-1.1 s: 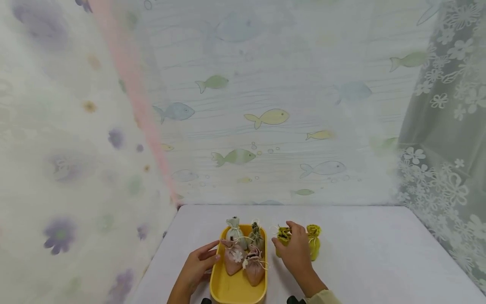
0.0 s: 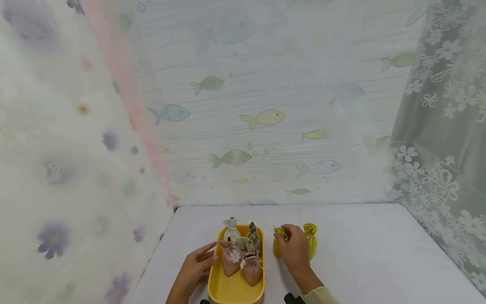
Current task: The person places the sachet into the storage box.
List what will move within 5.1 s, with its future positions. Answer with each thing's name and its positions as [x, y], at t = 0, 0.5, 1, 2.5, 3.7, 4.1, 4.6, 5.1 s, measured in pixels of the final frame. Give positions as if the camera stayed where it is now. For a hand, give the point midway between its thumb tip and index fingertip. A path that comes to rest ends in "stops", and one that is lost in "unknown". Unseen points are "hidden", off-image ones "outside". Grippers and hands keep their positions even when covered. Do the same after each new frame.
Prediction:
yellow drawstring sachet: [278, 243] [276, 244] [274, 243] [245, 252] [226, 279] [226, 282] [226, 282] [228, 278]
right hand: [276, 230] [276, 231] [273, 230] [242, 236] [223, 264] [221, 268] [222, 267] [240, 258]

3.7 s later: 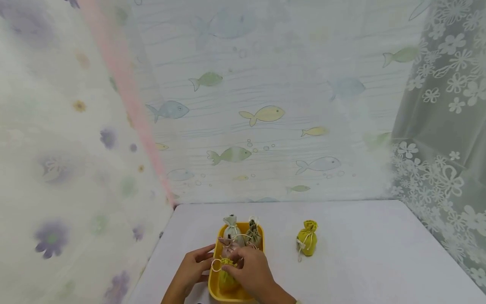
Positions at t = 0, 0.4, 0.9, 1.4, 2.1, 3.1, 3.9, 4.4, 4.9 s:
yellow drawstring sachet: [307, 239] [307, 239] [307, 239] [307, 239] [307, 239] [306, 239] [303, 239] [299, 244] [294, 244]
right hand: [223, 263] [221, 266] [223, 266] [241, 257] [281, 230] [311, 224] [300, 226] [296, 228] [290, 226]

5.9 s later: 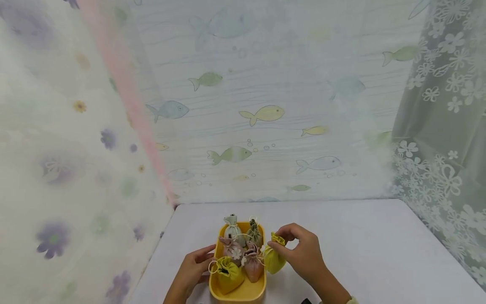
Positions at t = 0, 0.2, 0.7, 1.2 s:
yellow drawstring sachet: [274, 255] [267, 259] [251, 272] [244, 283]
right hand: [270, 239] [264, 243] [247, 257] [240, 272]

